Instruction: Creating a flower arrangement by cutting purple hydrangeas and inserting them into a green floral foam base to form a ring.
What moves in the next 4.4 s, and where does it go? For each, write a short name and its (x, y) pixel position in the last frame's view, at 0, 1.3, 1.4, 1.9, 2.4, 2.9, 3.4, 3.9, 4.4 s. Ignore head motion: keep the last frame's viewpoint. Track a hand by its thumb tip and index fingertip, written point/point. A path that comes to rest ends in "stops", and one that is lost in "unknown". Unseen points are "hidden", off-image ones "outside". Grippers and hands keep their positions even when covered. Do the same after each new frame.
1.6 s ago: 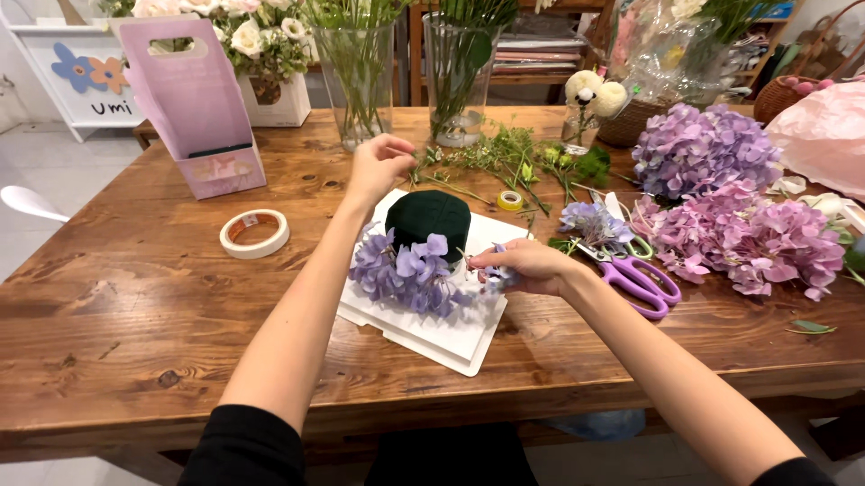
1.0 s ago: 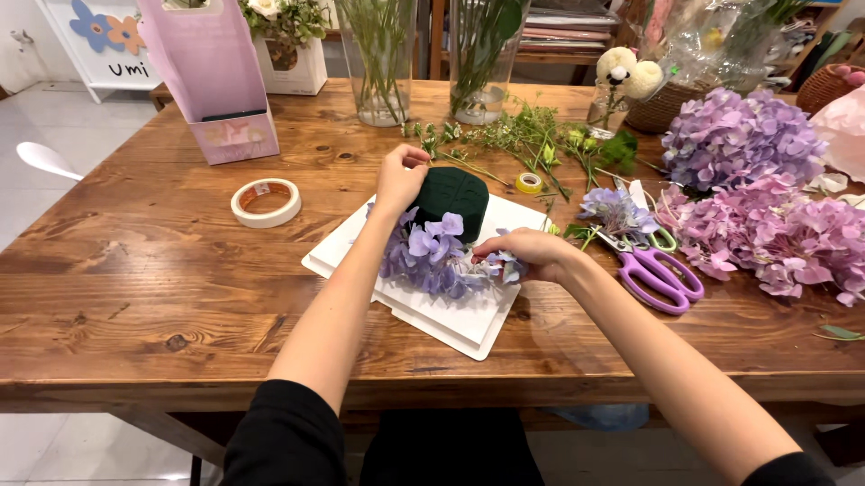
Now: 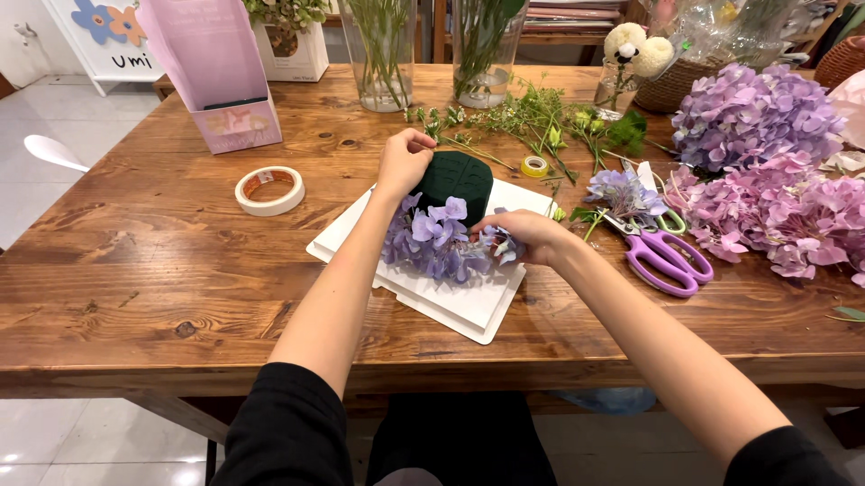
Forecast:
right hand: (468, 230)/(476, 236) (470, 234)/(479, 240) (469, 233)/(479, 239) (470, 232)/(480, 239) (471, 223)/(479, 232) (471, 225)/(479, 232) (465, 233)/(476, 236) (466, 232)/(476, 235) (508, 217)/(507, 206)

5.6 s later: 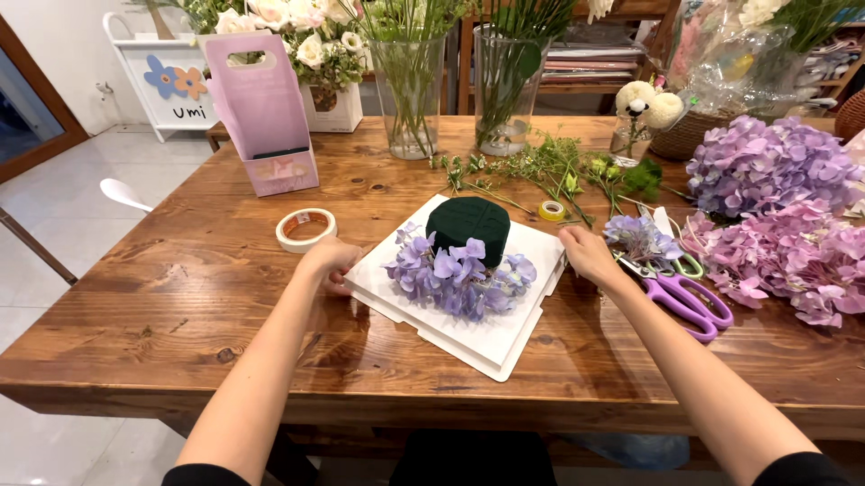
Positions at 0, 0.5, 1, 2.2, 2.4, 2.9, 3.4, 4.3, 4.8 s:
white square tray: (459, 278) (450, 289) (448, 296) (449, 289) stops
dark green floral foam: (468, 229) (453, 241) (449, 250) (446, 243) stops
purple-handled scissors: (681, 300) (681, 300) (681, 300) (681, 300) (681, 300) (676, 303) (677, 291) (676, 290) (663, 286)
lavender hydrangea floret cluster: (634, 236) (634, 236) (634, 236) (634, 236) (634, 236) (653, 237) (647, 234) (620, 209) (616, 213)
pale blue hydrangea sprig with stem: (658, 247) (658, 247) (658, 247) (658, 247) (661, 248) (666, 250) (658, 250) (649, 226) (641, 232)
left hand: (361, 260)/(356, 264) (352, 224)/(351, 223) (366, 221)/(359, 233) (497, 195)/(482, 197) (524, 180)/(517, 179) (656, 265)/(652, 256) (635, 250)/(633, 242) (603, 221)/(601, 214) (602, 223)/(602, 217)
right hand: (560, 229)/(561, 228) (574, 248)/(560, 257) (555, 292)/(536, 287) (587, 235)/(580, 224) (605, 211)/(590, 202) (664, 318)/(666, 290) (666, 317)/(664, 277) (650, 298)/(654, 273) (640, 296)/(647, 268)

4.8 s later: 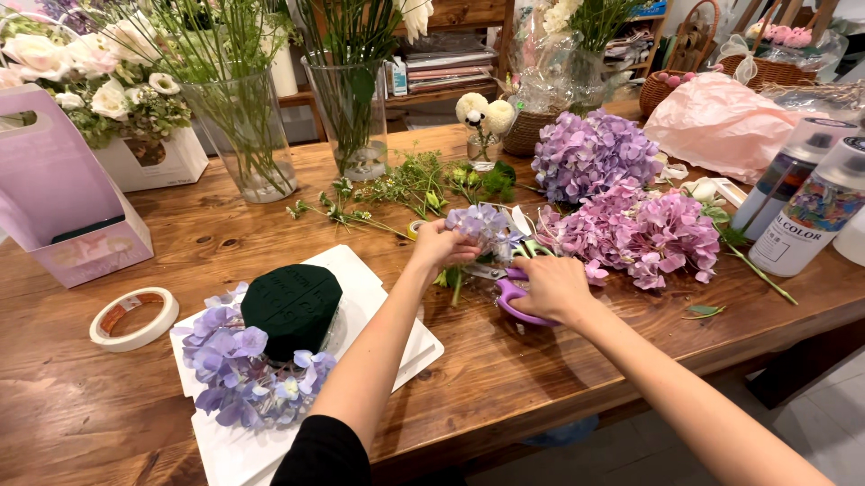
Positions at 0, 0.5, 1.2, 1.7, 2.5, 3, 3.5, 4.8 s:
lavender hydrangea floret cluster: (477, 224) (458, 211) (482, 200) (436, 181) (388, 326) (390, 356) (378, 343) (373, 353)
pale blue hydrangea sprig with stem: (499, 240) (480, 234) (510, 226) (540, 227) (545, 257) stops
left hand: (468, 236)/(467, 229) (454, 216)/(448, 213) (482, 226)/(468, 203) (424, 195)/(413, 170) (369, 286)/(369, 257) (319, 224)/(318, 218) (311, 241)/(312, 237) (315, 245)/(318, 241)
right hand: (511, 303)/(513, 273) (509, 293)/(516, 271) (474, 265)/(482, 257) (510, 242)/(521, 256) (370, 280)/(369, 282) (370, 317)/(365, 326) (346, 323)/(355, 325) (340, 329)/(348, 331)

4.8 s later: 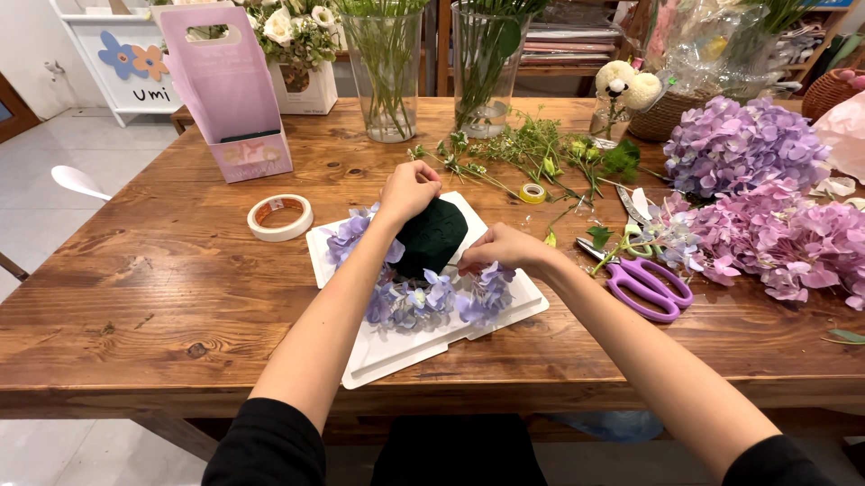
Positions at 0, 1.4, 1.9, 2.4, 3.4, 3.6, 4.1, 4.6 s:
lavender hydrangea floret cluster: (484, 293) (471, 292) (469, 292) (467, 290) (408, 301) stops
left hand: (439, 186)/(441, 184) (440, 190)/(442, 187) (439, 193)/(444, 187) (439, 195)/(444, 189) (440, 193)/(444, 188) (439, 193)/(442, 187) (363, 159)/(364, 153) (321, 227)/(318, 237)
right hand: (454, 266)/(458, 270) (446, 269)/(447, 269) (447, 271)/(452, 272) (444, 271)/(445, 269) (496, 287)/(491, 289) (480, 269)/(478, 270) (497, 269)/(492, 276) (508, 241)/(510, 238)

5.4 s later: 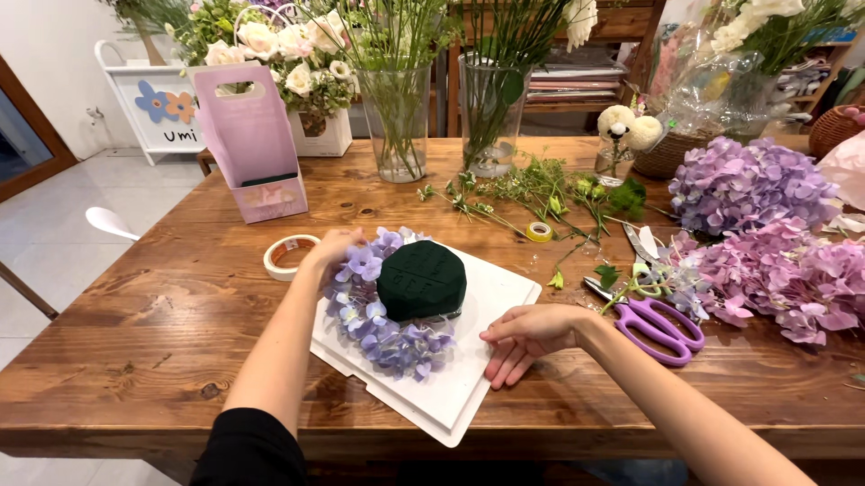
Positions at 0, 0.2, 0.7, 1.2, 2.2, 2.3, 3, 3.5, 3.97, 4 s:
purple-handled scissors: (651, 324) (651, 324) (651, 324) (651, 324) (663, 294) (658, 290) (662, 297) (674, 303) (657, 299) (657, 298)
pale blue hydrangea sprig with stem: (685, 285) (685, 285) (685, 285) (686, 276) (562, 207) (564, 208) (623, 206) (634, 200) (632, 215) (635, 217)
left hand: (362, 228)/(367, 239) (361, 212)/(359, 215) (555, 223)/(554, 217) (653, 299)/(655, 289) (550, 229)/(545, 230) (553, 229)/(547, 232) (609, 228)/(603, 231) (620, 222)/(612, 229) (611, 234)/(595, 234) (614, 237)/(597, 235)
right hand: (480, 336)/(490, 352) (518, 314)/(518, 325) (641, 257)/(636, 254) (659, 324)/(644, 318) (624, 303)/(627, 279) (619, 301)/(622, 276) (644, 304)/(648, 279) (665, 309)/(671, 286) (631, 304)/(642, 278) (629, 305)/(642, 277)

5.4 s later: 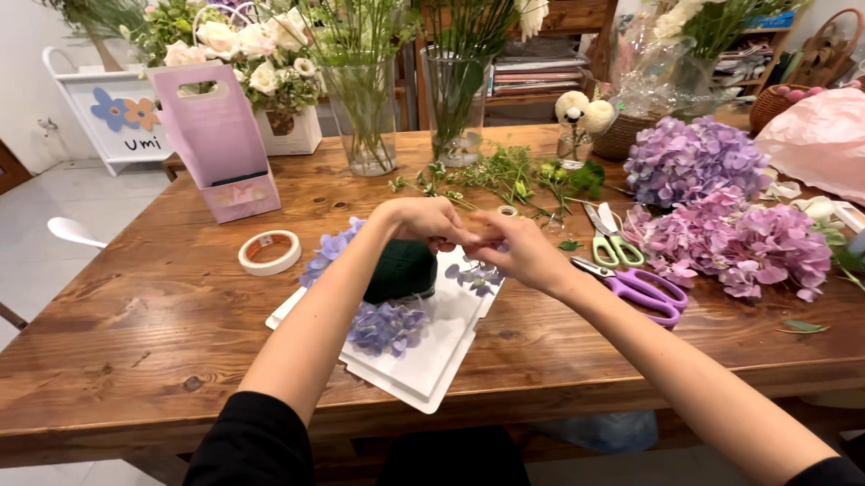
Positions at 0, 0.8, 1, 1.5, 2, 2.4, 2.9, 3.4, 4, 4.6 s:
pale blue hydrangea sprig with stem: (478, 274) (457, 312) (447, 307) (440, 302) (437, 311) (436, 311) stops
left hand: (475, 248)/(467, 254) (404, 199)/(408, 207) (408, 205)/(412, 210) (410, 209)/(415, 215) (409, 210)/(414, 215) (406, 211)/(410, 213) (405, 213)/(410, 214) (403, 212)/(405, 211) (403, 217)/(406, 213) (393, 204)/(392, 202)
right hand: (469, 262)/(461, 213) (445, 301)/(435, 304) (433, 299)/(433, 305) (434, 293)/(441, 303) (434, 302)/(440, 308) (435, 301)/(440, 309) (436, 299)/(439, 308) (422, 300)/(431, 309) stops

